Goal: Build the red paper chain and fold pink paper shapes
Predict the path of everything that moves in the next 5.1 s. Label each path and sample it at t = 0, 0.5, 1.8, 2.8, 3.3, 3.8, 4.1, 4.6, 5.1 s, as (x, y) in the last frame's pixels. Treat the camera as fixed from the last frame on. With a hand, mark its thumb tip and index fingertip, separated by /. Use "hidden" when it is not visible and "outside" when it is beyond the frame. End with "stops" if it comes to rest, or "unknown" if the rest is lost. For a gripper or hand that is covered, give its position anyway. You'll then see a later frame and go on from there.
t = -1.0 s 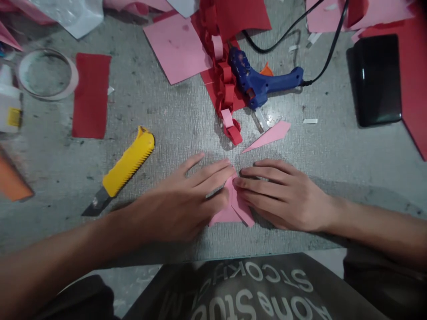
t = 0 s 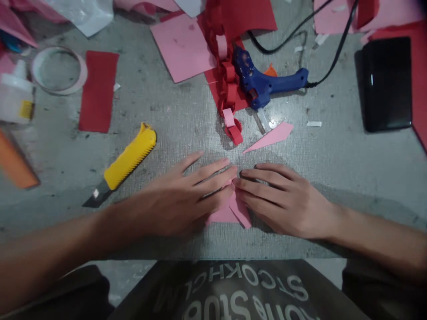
pink folded origami paper: (232, 202) (228, 208) (220, 188) (223, 183) (220, 181) stops
left hand: (213, 209)/(228, 189) (216, 210)/(232, 188) (208, 194)/(226, 168) (210, 203)/(224, 189) (203, 211)/(226, 205) (200, 211)/(223, 208) (202, 215)/(225, 206) (203, 208)/(226, 205) (200, 210)/(220, 207)
right hand: (251, 204)/(242, 199) (249, 202)/(234, 196) (238, 207)/(232, 204) (239, 203)/(231, 202) (232, 198)/(232, 201) (228, 189)/(224, 192) (227, 189)/(221, 190) (227, 190)/(223, 190) (228, 189)/(229, 193)

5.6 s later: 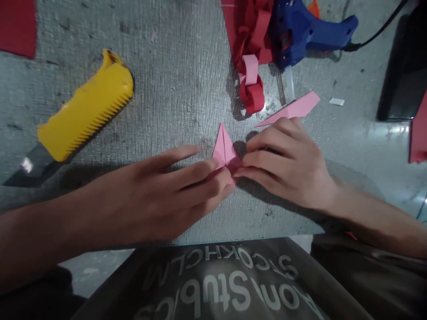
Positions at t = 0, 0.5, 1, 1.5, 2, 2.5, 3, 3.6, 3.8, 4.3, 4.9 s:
left hand: (196, 197)/(226, 196) (198, 193)/(229, 191) (200, 193)/(208, 197) (203, 191)/(213, 188) (213, 196)/(211, 193) (216, 185)/(222, 182) (209, 190)/(215, 193) (214, 188)/(217, 190) (225, 176)/(223, 179) (227, 174)/(222, 173) (216, 182)/(219, 178)
right hand: (240, 165)/(245, 166) (241, 168)/(256, 168) (246, 178)/(239, 177) (248, 172)/(240, 174) (248, 172)/(239, 174) (249, 171)/(236, 173) (249, 171)/(236, 173) (248, 171)/(238, 174) (249, 171)/(239, 174) (252, 170)/(239, 175) (252, 170)/(242, 178)

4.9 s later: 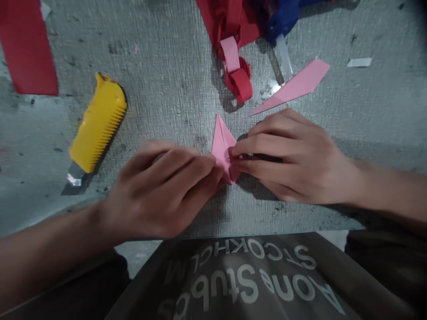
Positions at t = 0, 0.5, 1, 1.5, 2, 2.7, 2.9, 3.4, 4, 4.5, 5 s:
left hand: (215, 179)/(217, 175) (216, 179)/(221, 173) (214, 179)/(217, 174) (220, 177)/(217, 173) (219, 176)/(217, 177) (220, 175)/(227, 173) (218, 175)/(225, 173) (217, 172)/(221, 169) (214, 170)/(220, 166) (211, 182)/(220, 170) (212, 190)/(217, 176)

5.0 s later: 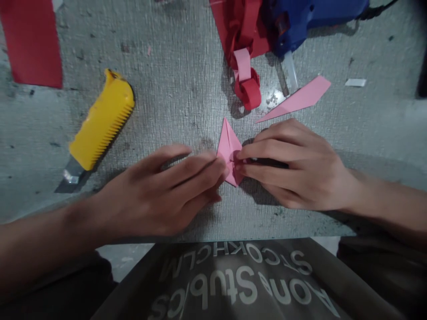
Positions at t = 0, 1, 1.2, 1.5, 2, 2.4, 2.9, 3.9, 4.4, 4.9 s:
left hand: (214, 193)/(220, 179) (216, 193)/(222, 181) (216, 189)/(223, 175) (211, 187)/(221, 177) (213, 187)/(217, 181) (214, 187)/(220, 181) (217, 188)/(224, 176) (217, 189)/(223, 181) (217, 188)/(224, 184) (216, 184)/(226, 185)
right hand: (254, 170)/(245, 177) (256, 169)/(246, 178) (253, 169)/(244, 176) (254, 169)/(245, 173) (245, 174)/(247, 170) (245, 171)/(246, 167) (245, 168)/(245, 166) stops

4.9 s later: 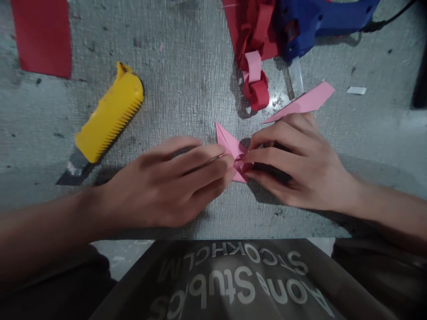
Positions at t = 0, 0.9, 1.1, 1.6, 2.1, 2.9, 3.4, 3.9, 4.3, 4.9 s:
left hand: (220, 182)/(230, 183) (221, 169)/(224, 174) (222, 182)/(224, 170) (222, 185)/(227, 165) (222, 187)/(224, 166) (220, 184)/(225, 168) (219, 184)/(223, 166) (217, 184)/(225, 172) (219, 192)/(223, 179) (220, 193)/(225, 180)
right hand: (251, 167)/(247, 165) (253, 168)/(250, 171) (254, 170)/(248, 171) (253, 171)/(243, 170) (251, 172)/(242, 170) (249, 173)/(240, 167) (250, 171)/(244, 169) (249, 171)/(243, 170) (254, 167)/(242, 167) (253, 175)/(248, 175)

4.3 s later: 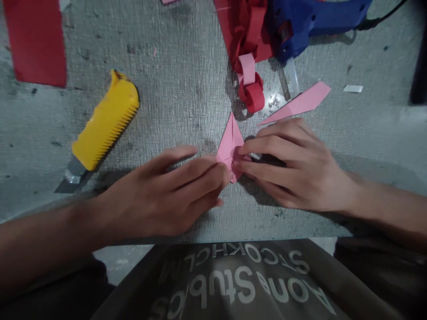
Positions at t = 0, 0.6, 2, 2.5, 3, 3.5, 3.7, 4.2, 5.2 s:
pink folded origami paper: (231, 149) (231, 150) (232, 148) (232, 148) (231, 150) (233, 151) (232, 153) (236, 155) (231, 197)
left hand: (218, 195)/(221, 182) (219, 196)/(223, 183) (220, 201)/(228, 183) (219, 200)/(225, 183) (220, 212)/(228, 188) (218, 209)/(230, 184) (225, 212)/(231, 182) (229, 206)/(232, 182) (228, 219)/(225, 204)
right hand: (252, 169)/(240, 170) (251, 177)/(246, 177) (253, 177)/(242, 180) (252, 180)/(242, 184) (252, 179)/(240, 180) (260, 177)/(236, 177) (259, 175)/(234, 179) (264, 182)/(236, 181) (263, 211)/(242, 202)

